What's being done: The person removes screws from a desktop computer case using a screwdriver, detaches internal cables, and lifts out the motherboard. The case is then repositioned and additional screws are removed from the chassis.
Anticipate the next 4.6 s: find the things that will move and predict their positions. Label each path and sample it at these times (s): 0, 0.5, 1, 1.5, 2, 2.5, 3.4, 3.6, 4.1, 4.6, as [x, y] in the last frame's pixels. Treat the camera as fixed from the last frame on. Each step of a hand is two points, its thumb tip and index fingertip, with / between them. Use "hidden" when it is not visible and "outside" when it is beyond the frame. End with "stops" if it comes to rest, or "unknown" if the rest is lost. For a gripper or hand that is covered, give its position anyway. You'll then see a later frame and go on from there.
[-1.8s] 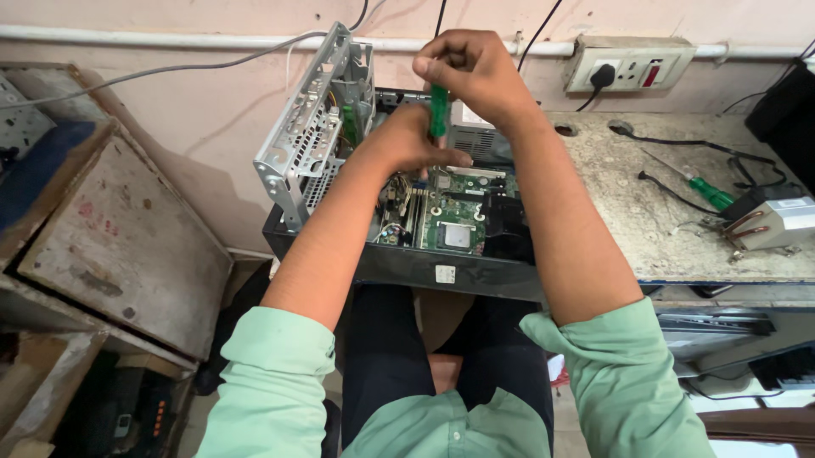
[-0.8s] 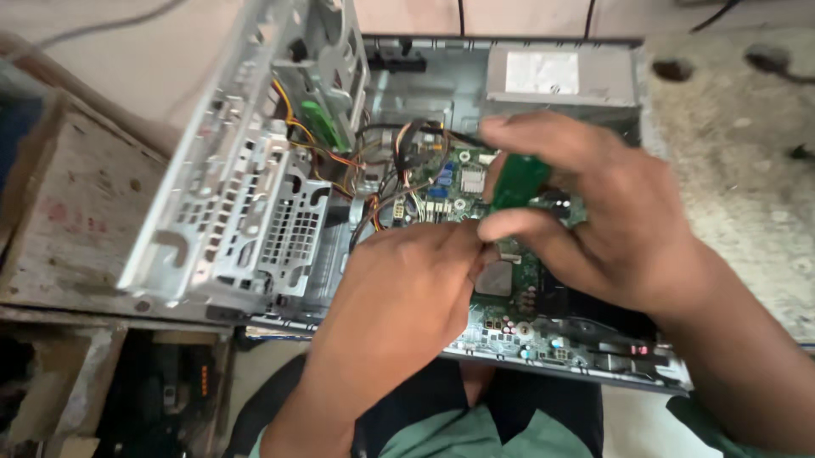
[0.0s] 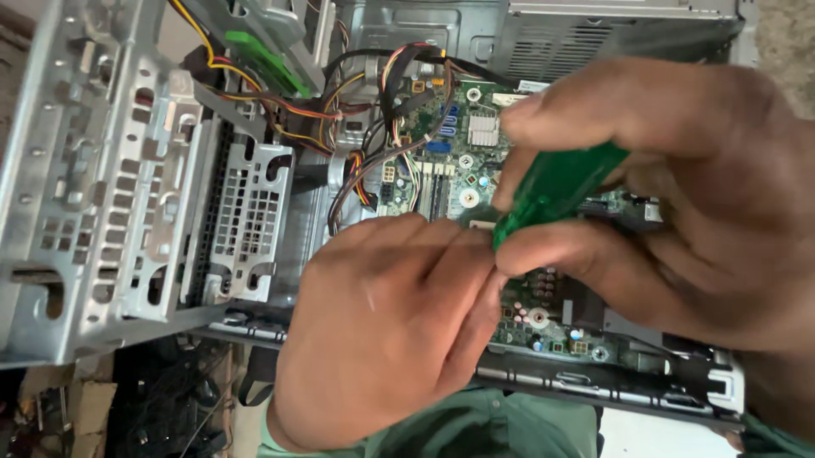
green-handled screwdriver: [550, 191] [551, 182] [533, 255] [531, 208] [547, 182] [569, 196] [549, 230] [563, 224] [543, 220] [536, 214]
left hand: [500, 282]/[481, 267] [501, 287]/[477, 275] [498, 305]/[493, 282] [480, 270]/[474, 196] [491, 281]/[491, 243] [488, 280]/[462, 246] [480, 294]/[490, 285] [484, 302]/[495, 292] [491, 307]/[500, 302] [487, 298]/[494, 297]
right hand: [523, 254]/[528, 110] [505, 237]/[544, 114] [559, 243]/[504, 166] [451, 286]/[553, 106] [473, 252]/[489, 142] [459, 262]/[498, 129] [489, 303]/[477, 179] [503, 279]/[494, 163] unknown

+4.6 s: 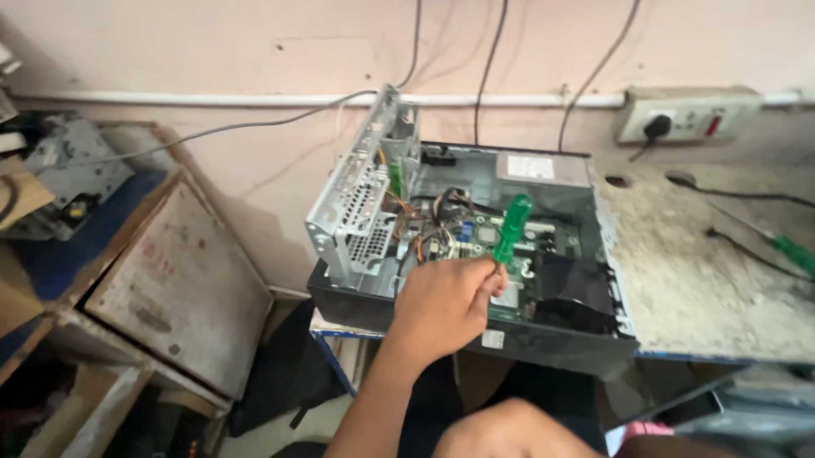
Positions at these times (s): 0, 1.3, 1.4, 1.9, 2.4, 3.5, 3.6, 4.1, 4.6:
green-handled screwdriver: [511, 232] [528, 257] [536, 269] [600, 296] [598, 319] [575, 235] [571, 225] [591, 252] [585, 250]
left hand: [492, 278]/[496, 281] [499, 314]/[506, 305] [503, 321]/[512, 307] [499, 298]/[490, 281] [475, 293]/[482, 278] [554, 281]/[544, 273] [559, 276]/[548, 270] [543, 287]/[542, 276] [557, 295]/[549, 278]
right hand: outside [544, 278]/[571, 219] [551, 288]/[576, 231] [571, 295]/[591, 248] [574, 305]/[592, 264] [541, 259]/[585, 180] [539, 251]/[585, 172] [535, 252]/[577, 179] [533, 257]/[571, 184]

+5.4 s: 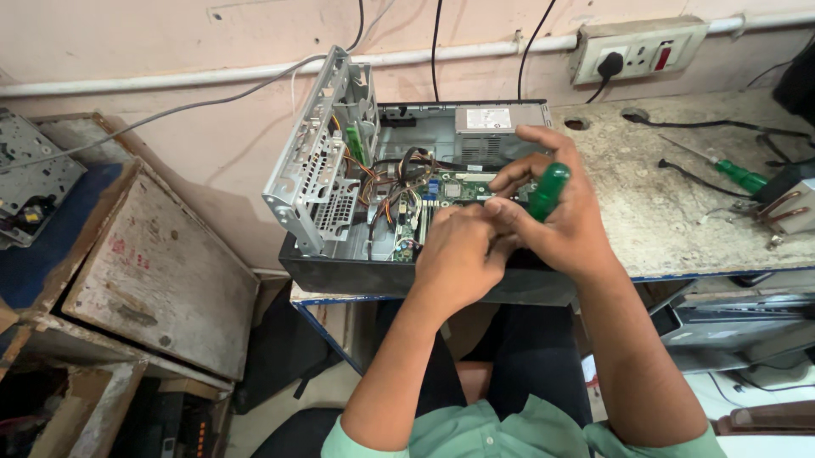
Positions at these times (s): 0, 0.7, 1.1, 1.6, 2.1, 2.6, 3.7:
green-handled screwdriver: [545, 196] [535, 195] [521, 185] [531, 192] [554, 211] [626, 190] [597, 238]
black plastic air shroud: [535, 244] [535, 244] [535, 244] [535, 244] [535, 244] [551, 194] [587, 169]
left hand: [523, 244]/[513, 227] [517, 248]/[504, 231] [514, 238]/[508, 221] [513, 237]/[482, 228] [450, 192]/[434, 188] [441, 187]/[432, 189] [405, 180]/[407, 178]
right hand: [492, 205]/[523, 131] [489, 210]/[522, 133] [489, 208]/[498, 167] [491, 209]/[499, 203] [506, 219]/[520, 199] [561, 190]/[578, 179] [610, 244]/[565, 228]

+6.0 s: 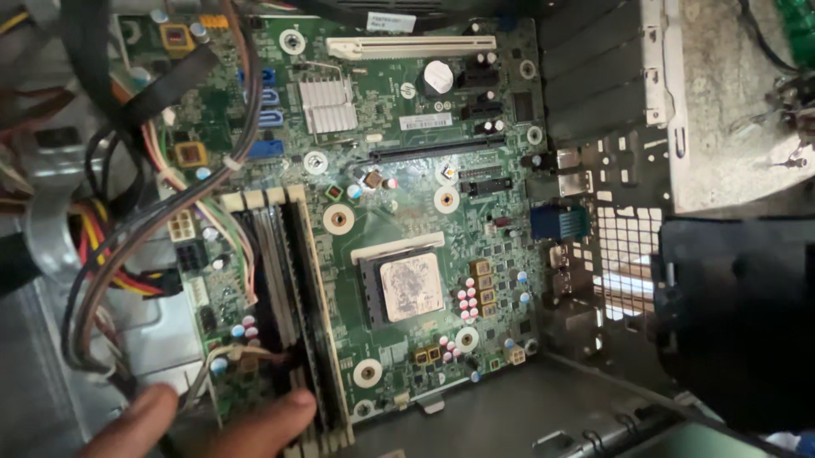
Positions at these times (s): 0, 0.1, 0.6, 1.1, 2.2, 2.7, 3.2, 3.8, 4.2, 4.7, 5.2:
green-handled screwdriver: [681, 407] [695, 421] outside outside outside outside outside outside outside outside outside
left hand: outside/[276, 436] outside/[292, 420] outside/[426, 440] [617, 354]/[589, 291] [692, 355]/[676, 323] [673, 342]/[692, 306] [664, 343]/[699, 307] outside unknown
right hand: [773, 352]/outside [769, 346]/[808, 302] outside outside unknown

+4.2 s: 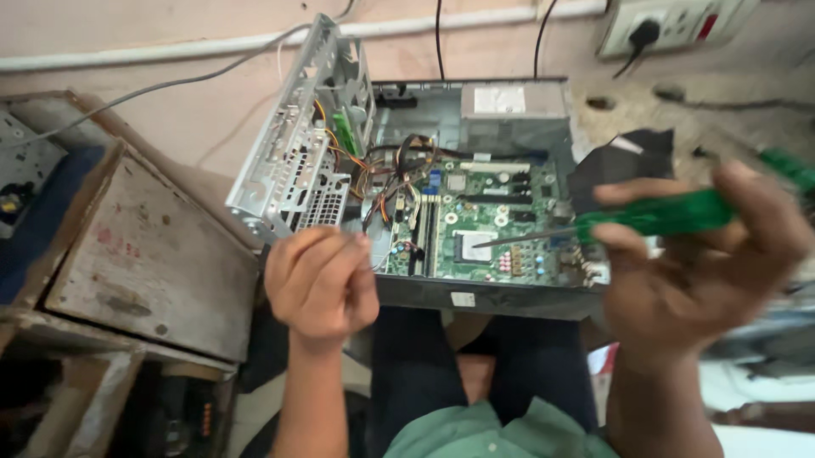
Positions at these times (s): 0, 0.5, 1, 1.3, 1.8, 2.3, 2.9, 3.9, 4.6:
green-handled screwdriver: [643, 219] [531, 253] [473, 257] [472, 259] [469, 238] [376, 195] [386, 188] [784, 308] [674, 177]
left hand: [359, 244]/[360, 244] [354, 280]/[338, 259] [324, 305]/[244, 283] [318, 308]/[263, 288] [375, 262]/[381, 235] [396, 251]/[383, 250] [390, 231]/[382, 223] [416, 238]/[395, 223] [391, 202]/[410, 177]
right hand: [605, 218]/[728, 179] [473, 220]/[521, 177] [464, 225]/[495, 183] [463, 234]/[488, 194] [463, 249]/[477, 205] [359, 219]/[335, 155] [372, 182]/[360, 135] [770, 324]/outside [646, 230]/[659, 195]

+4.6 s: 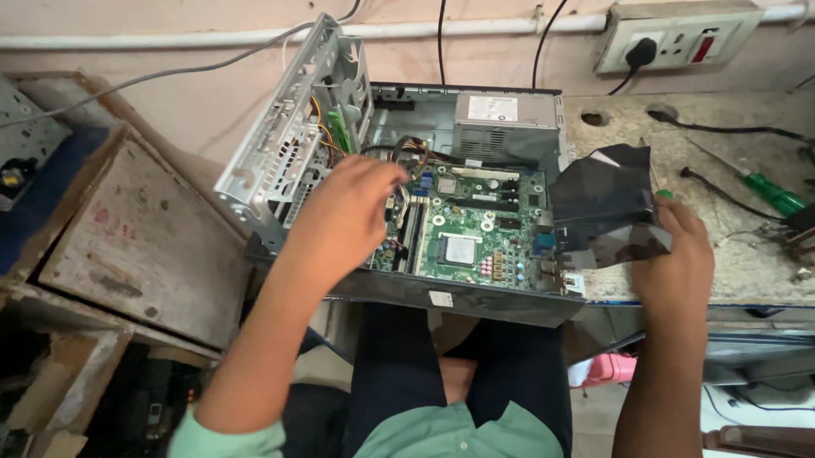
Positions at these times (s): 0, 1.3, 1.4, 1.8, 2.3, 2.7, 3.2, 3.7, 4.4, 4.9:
bundle of internal power cables: [410, 153] [420, 148] [422, 152] [447, 155] [426, 179] [407, 148] stops
left hand: [379, 200]/[399, 178] [401, 115]/[399, 101] [402, 107]/[399, 92] [432, 173]/[452, 148] [447, 132]/[427, 84] [477, 230]/[475, 210] [450, 210]/[455, 193] [452, 204]/[459, 193] [489, 203]/[491, 193] [485, 205]/[489, 197]
right hand: [633, 247]/[647, 213] [644, 246]/[654, 223] [644, 245]/[653, 224] [652, 248]/[668, 211] [632, 242]/[651, 228] [648, 249]/[662, 219] [654, 253]/[658, 222] [629, 238]/[647, 215] [634, 227]/[646, 220] [636, 236]/[647, 219]

